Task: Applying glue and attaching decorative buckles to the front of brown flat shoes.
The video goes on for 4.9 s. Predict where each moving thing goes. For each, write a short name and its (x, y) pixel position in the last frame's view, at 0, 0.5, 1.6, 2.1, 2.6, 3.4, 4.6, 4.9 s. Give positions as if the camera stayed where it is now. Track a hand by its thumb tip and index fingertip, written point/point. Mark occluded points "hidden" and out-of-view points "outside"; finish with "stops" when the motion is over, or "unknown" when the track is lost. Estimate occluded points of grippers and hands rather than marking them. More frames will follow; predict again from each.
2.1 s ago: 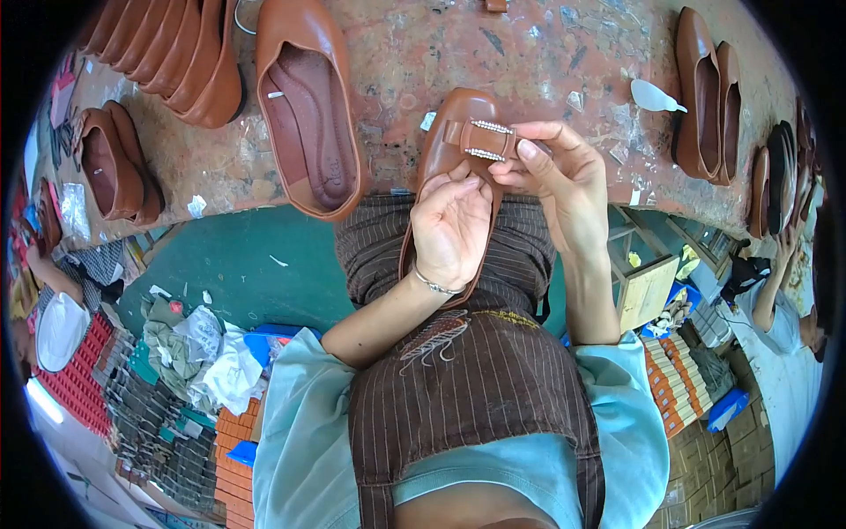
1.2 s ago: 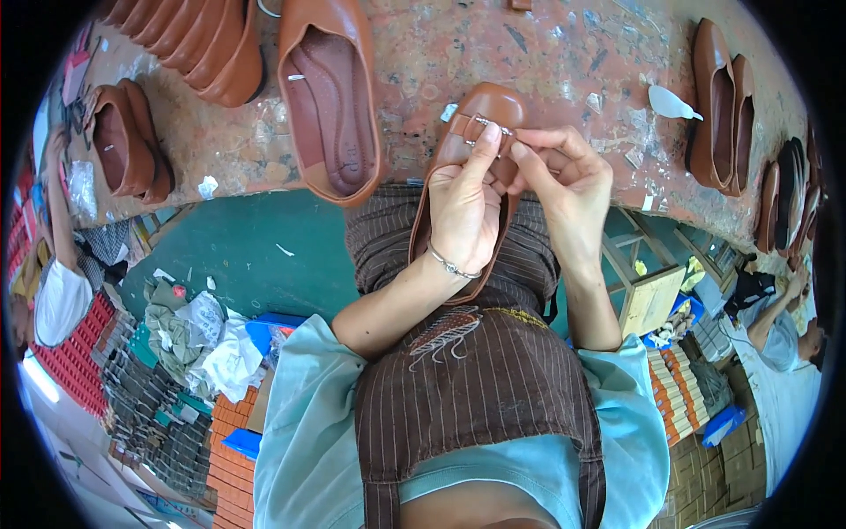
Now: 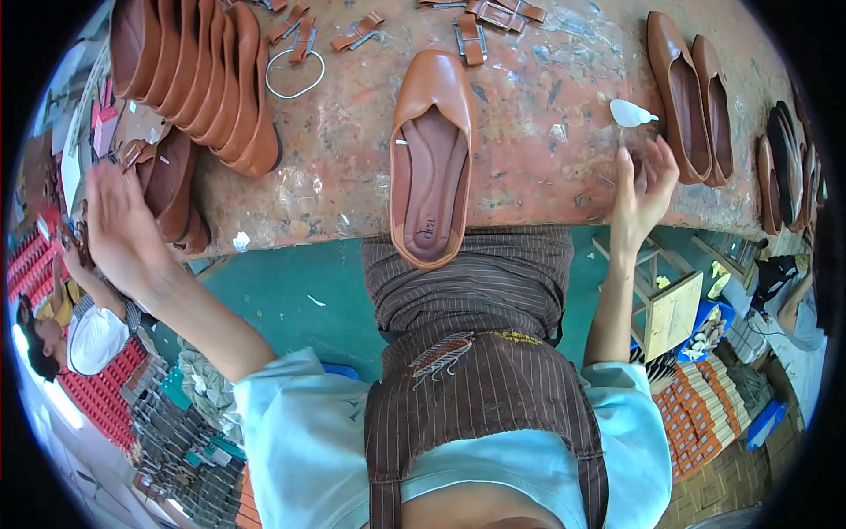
brown flat shoe: (432, 159) (427, 158) (433, 224) (428, 224) (428, 221) (420, 226) (459, 230) (245, 320)
brown flat shoe: (679, 99) (679, 99) (679, 99) (679, 99) (679, 99) (679, 99) (679, 99) (666, 86)
brown flat shoe: (714, 111) (714, 111) (714, 111) (714, 111) (714, 111) (714, 111) (714, 111) (707, 94)
small white glue bottle: (631, 114) (628, 120) (470, 191) (470, 192) (597, 113) stops
brown strap with rhinestone buckle: (471, 40) (471, 40) (471, 40) (471, 40) (471, 40) (459, 107) (430, 182) (245, 155)
left hand: (92, 193)/(100, 165) (429, 114)/(416, 108) (456, 220)/(451, 189) (455, 219)/(449, 203) (454, 219)/(432, 229) (450, 220)/(431, 223) (422, 180)/(431, 164) (183, 288)/(170, 257)
right hand: (626, 150)/(653, 138) (609, 112)/(619, 103) (480, 202)/(486, 183) (481, 202)/(489, 189) (585, 121)/(594, 111) (481, 104)/(481, 96) (451, 188)/(457, 185) (694, 132)/(716, 127)

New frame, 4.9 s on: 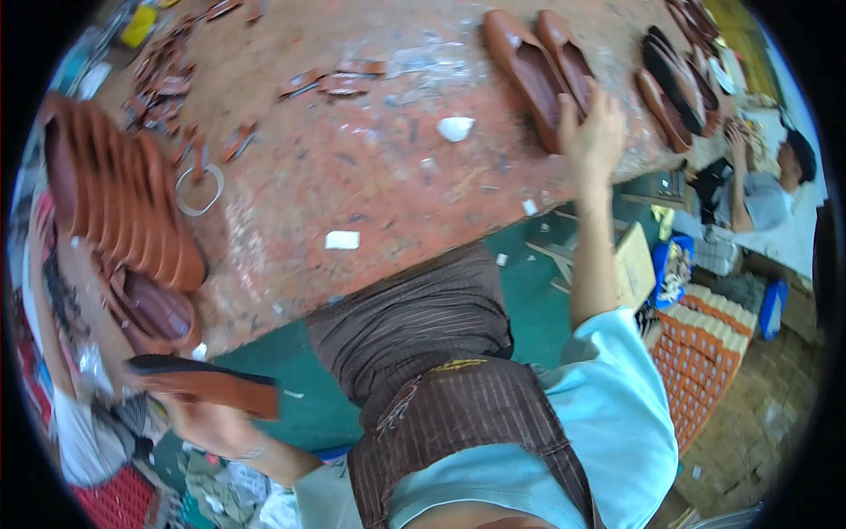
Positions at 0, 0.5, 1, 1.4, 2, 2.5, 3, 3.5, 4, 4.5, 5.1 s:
brown flat shoe: (155, 304) (155, 304) (155, 304) (116, 313) (126, 308) stops
brown flat shoe: (205, 386) (98, 310) (86, 357) (86, 357) hidden hidden hidden hidden hidden hidden hidden
brown flat shoe: (526, 77) (512, 124) (284, 258) stops
brown flat shoe: (568, 63) (586, 112) (338, 207) (334, 217) (354, 219) (399, 267) stops
small white glue bottle: (455, 128) (455, 128) (455, 128) (455, 128) (472, 126) (444, 206) (409, 222) (400, 217) (399, 216) (403, 215) (413, 211)
brown strap with rhinestone buckle: (188, 263) (90, 278) hidden hidden hidden hidden hidden hidden hidden hidden hidden
left hand: (161, 385)/(144, 359) (83, 281)/(82, 277) (179, 298)/(134, 290) (112, 319)/(97, 311) (415, 316)/(404, 299) (396, 275)/(380, 241) (394, 242)/(384, 229) (392, 240)/(384, 215) stops
right hand: (567, 104)/(587, 89) (551, 177)/(565, 167) (360, 241)/(347, 231) (505, 163)/(508, 144) (471, 137)/(481, 123) (443, 215)/(439, 194) (424, 231)/(418, 209) (415, 224)/(414, 204) (413, 222)/(415, 209) (419, 221)/(420, 211) (427, 216)/(431, 207)

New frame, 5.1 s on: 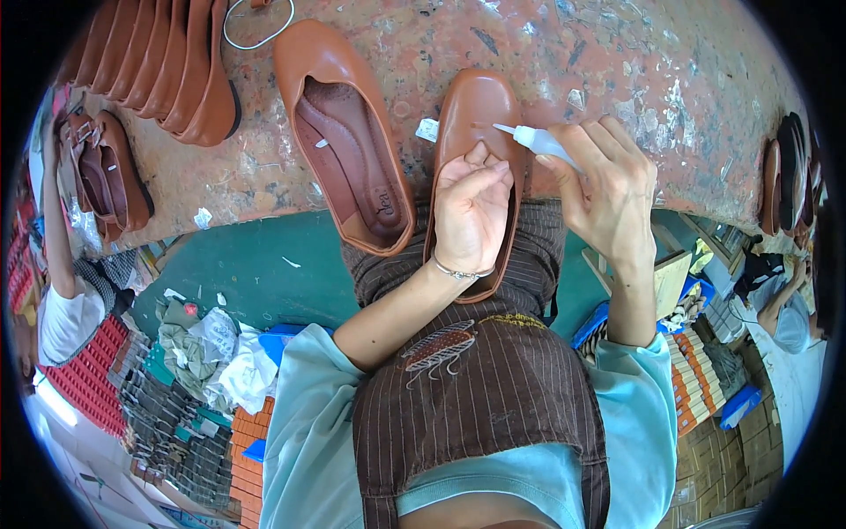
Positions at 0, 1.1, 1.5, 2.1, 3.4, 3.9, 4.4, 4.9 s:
brown flat shoe: (344, 138) (344, 138) (344, 138) (344, 138) (344, 138) (347, 144) (452, 123) (449, 139)
brown flat shoe: (475, 181) (480, 179) (476, 182) (476, 183) (330, 307) (78, 200) (87, 169) (87, 169)
small white glue bottle: (541, 142) (665, 93) (665, 93) (665, 93) (665, 93) (665, 93) (665, 93) (658, 106)
brown strap with rhinestone buckle: hidden outside (522, 64) (479, 122) hidden hidden hidden hidden
left hand: (499, 163)/(496, 129) (474, 158)/(475, 155) (442, 151)/(469, 132) (441, 139)/(477, 112) (241, 366)/(261, 275) (37, 183)/(42, 172) (458, 143)/(451, 93) (442, 103)/(426, 88)
right hand: (553, 155)/(565, 149) outside (537, 93)/(546, 58) (507, 144)/(505, 111) (601, 172)/(570, 123) (407, 149)/(407, 99) (622, 138)/(641, 126) (638, 104)/(647, 97)

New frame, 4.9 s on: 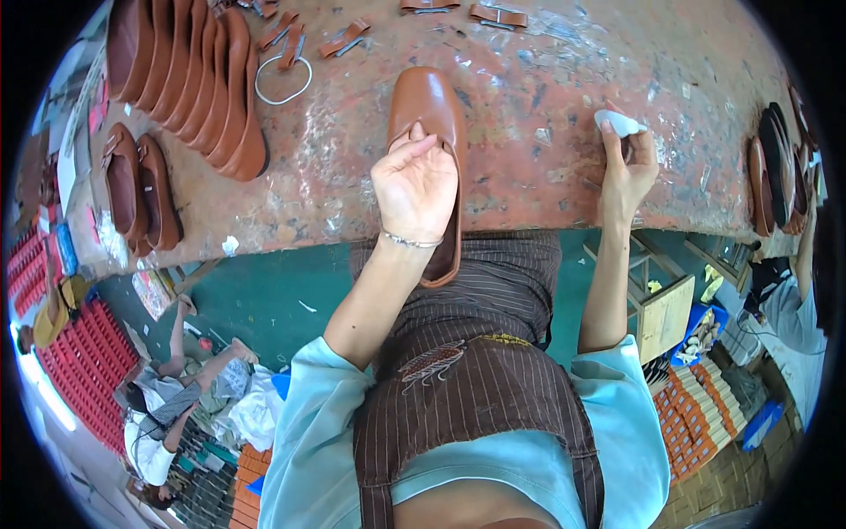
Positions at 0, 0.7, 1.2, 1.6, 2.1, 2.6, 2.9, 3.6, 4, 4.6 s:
brown flat shoe: (427, 175) (436, 229) (443, 210) (442, 213) (448, 215) (414, 224) (423, 224) (417, 220) stops
small white glue bottle: (617, 123) (539, 155) (533, 140) (532, 143) (536, 146) (497, 176) (476, 187) (461, 182) (459, 182) (454, 183)
left hand: (422, 146)/(409, 135) (449, 194)/(449, 182) (456, 171)/(451, 144) (452, 170)/(451, 147) (452, 172)/(457, 146) (426, 200)/(413, 207) (433, 210)/(418, 220) (429, 209)/(421, 216) (427, 208)/(425, 205) (427, 208)/(426, 211)
right hand: (600, 126)/(609, 118) (531, 158)/(534, 142) (524, 142)/(528, 126) (525, 145)/(527, 131) (525, 150)/(530, 133) (492, 185)/(495, 160) (478, 200)/(483, 173) (468, 193)/(478, 178) stops

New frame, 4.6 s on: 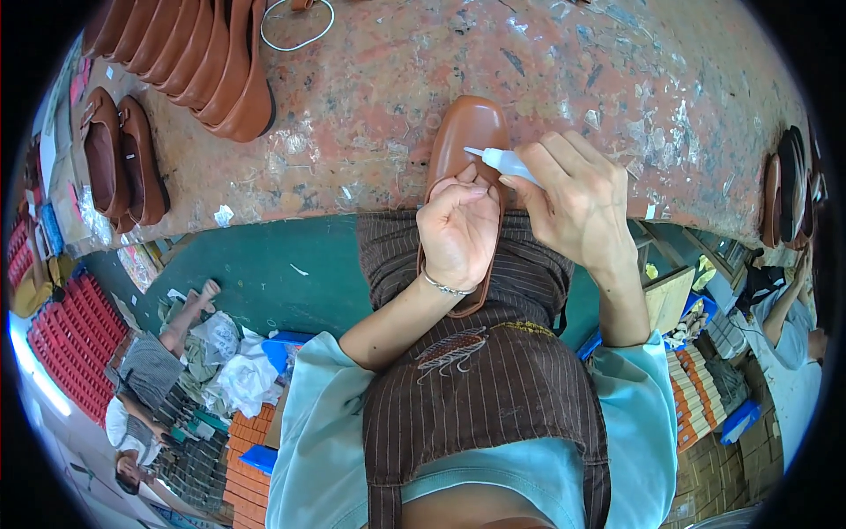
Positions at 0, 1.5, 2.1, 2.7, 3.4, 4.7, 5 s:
brown flat shoe: (461, 202) (469, 200) (461, 201) (464, 205) (61, 206) hidden hidden
small white glue bottle: (509, 164) (677, 106) stops
brown strap with rhinestone buckle: hidden (577, 4) (474, 147) (472, 145) hidden hidden hidden
left hand: (471, 187)/(473, 191) (466, 191)/(463, 195) (469, 188)/(478, 144) (475, 146)/(474, 125) (70, 153)/(69, 136) (159, 223)/(128, 240) (183, 218)/(116, 258)
right hand: (520, 177)/(537, 170) (589, 22)/(585, 4) (501, 147)/(496, 138) (504, 150)/(514, 131) outside (775, 201)/(796, 203) unknown

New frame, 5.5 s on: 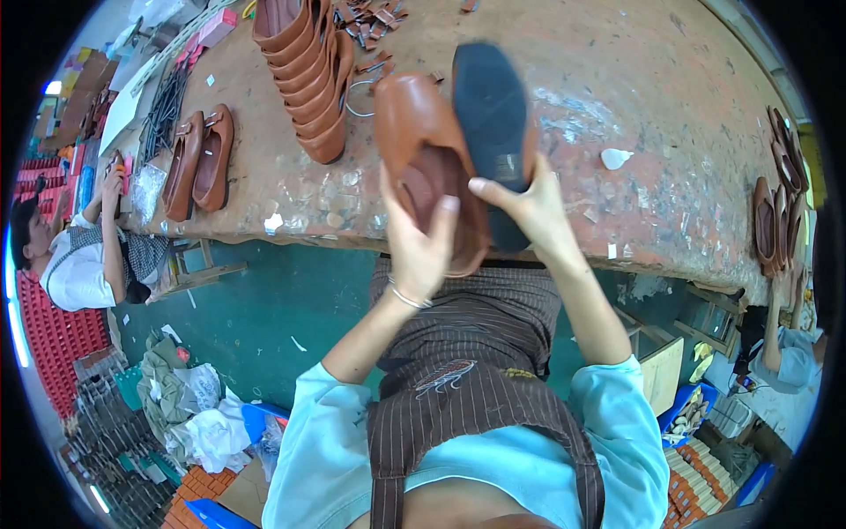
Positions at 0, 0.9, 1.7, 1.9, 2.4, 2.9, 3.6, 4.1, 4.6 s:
small white glue bottle: (615, 159) (615, 159) (615, 159) (615, 159) (615, 159) (601, 175) (554, 199) stops
brown flat shoe: (430, 165) (363, 145) stops
brown flat shoe: (493, 139) (468, 131) (491, 180) (466, 184) (474, 164) stops
brown flat shoe: hidden (505, 106) (557, 189) (527, 186) (523, 183) (524, 193) (520, 219) stops
left hand: (454, 210)/(386, 160) (423, 190)/(406, 151) (481, 271)/(482, 252) (480, 272)/(479, 258) (530, 176)/(526, 167) (535, 189)/(515, 191) (524, 212)/(525, 196) stops
right hand: (478, 186)/(511, 152) (488, 149)/(508, 118) (534, 236)/(538, 196) (507, 242)/(506, 197) (598, 174)/(619, 162) (585, 179)/(591, 164) (557, 209)/(561, 190) stops

